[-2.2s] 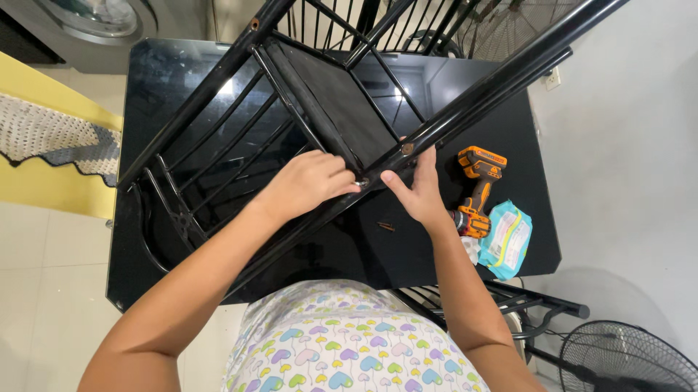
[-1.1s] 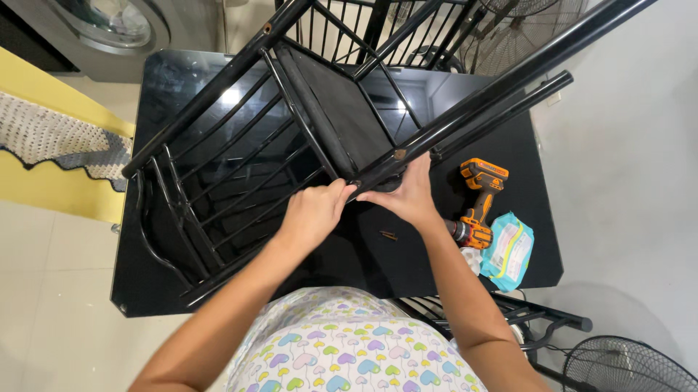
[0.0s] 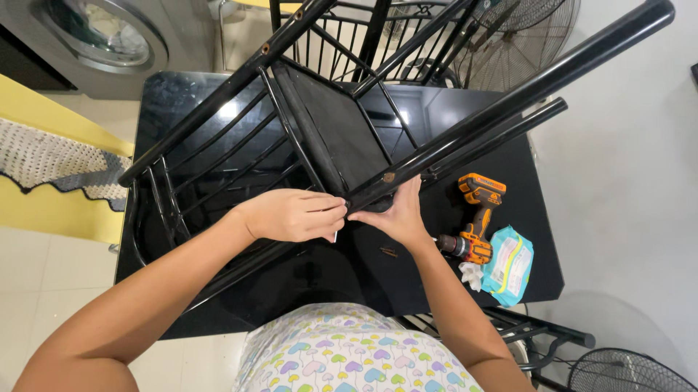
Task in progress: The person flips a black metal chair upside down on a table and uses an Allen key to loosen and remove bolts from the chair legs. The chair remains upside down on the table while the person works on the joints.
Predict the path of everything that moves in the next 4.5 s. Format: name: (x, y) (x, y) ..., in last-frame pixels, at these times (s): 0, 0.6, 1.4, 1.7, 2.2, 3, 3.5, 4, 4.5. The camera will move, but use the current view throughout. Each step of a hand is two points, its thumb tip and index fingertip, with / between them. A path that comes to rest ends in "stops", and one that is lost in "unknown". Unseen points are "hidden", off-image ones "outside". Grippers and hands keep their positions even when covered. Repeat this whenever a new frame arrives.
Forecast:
silver Allen key: (337, 226) (342, 192) (329, 203) (336, 213) (352, 225) (325, 202) (337, 214) (355, 220) (326, 200)
left hand: (334, 237)/(340, 216) (344, 176)/(343, 185) (320, 208)/(301, 209) (343, 224)/(339, 243) (351, 235)/(354, 227) (313, 202)/(316, 194) (345, 226)/(342, 244) (357, 235)/(360, 226) (319, 181)/(326, 174)

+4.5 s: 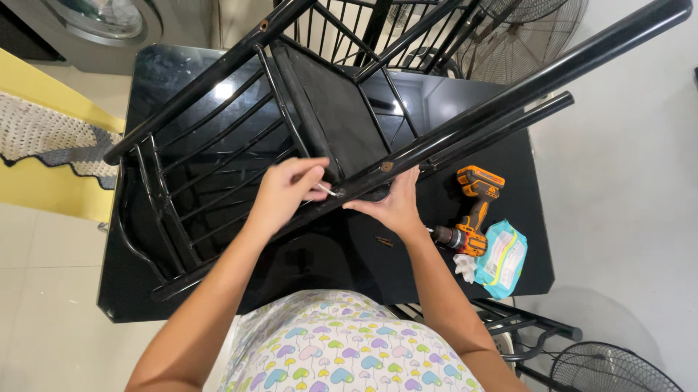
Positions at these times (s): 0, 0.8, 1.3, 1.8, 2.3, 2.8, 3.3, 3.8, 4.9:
silver Allen key: (326, 189) (346, 206) (323, 186) (333, 205) (328, 195) (323, 185) (331, 198) (335, 198) (325, 196)
left hand: (320, 170)/(328, 163) (356, 217)/(353, 205) (320, 170)/(320, 169) (343, 224)/(329, 234) (356, 207)/(349, 199) (327, 191)/(321, 175) (332, 208)/(315, 229) (356, 238)/(348, 231) (315, 204)/(310, 208)

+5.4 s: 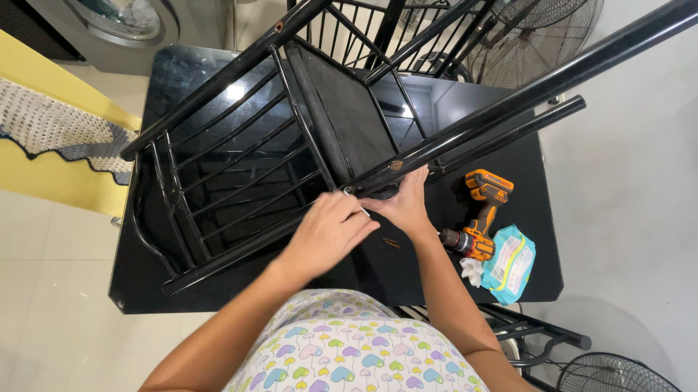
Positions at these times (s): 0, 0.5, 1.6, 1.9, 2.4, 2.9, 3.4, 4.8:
silver Allen key: (359, 207) (341, 186) (356, 209) (355, 213) (341, 185) (334, 188) (352, 211) (331, 186)
left hand: (374, 230)/(364, 225) (341, 166)/(348, 156) (353, 195)/(366, 218) (353, 229)/(350, 204) (337, 164)/(342, 141) (328, 195)/(324, 177) (351, 200)/(365, 235) (323, 188)/(322, 178)

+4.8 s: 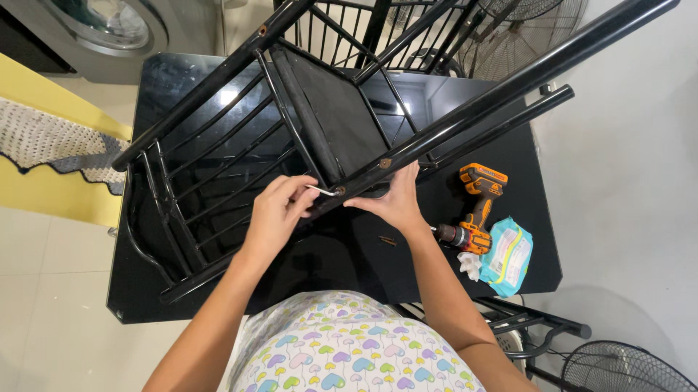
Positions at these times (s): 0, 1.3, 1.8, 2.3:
silver Allen key: (322, 191) hidden (326, 195) (344, 196)
left hand: (313, 193)/(312, 183) (342, 164)/(344, 148) (315, 201)/(313, 204) (355, 214)/(356, 202)

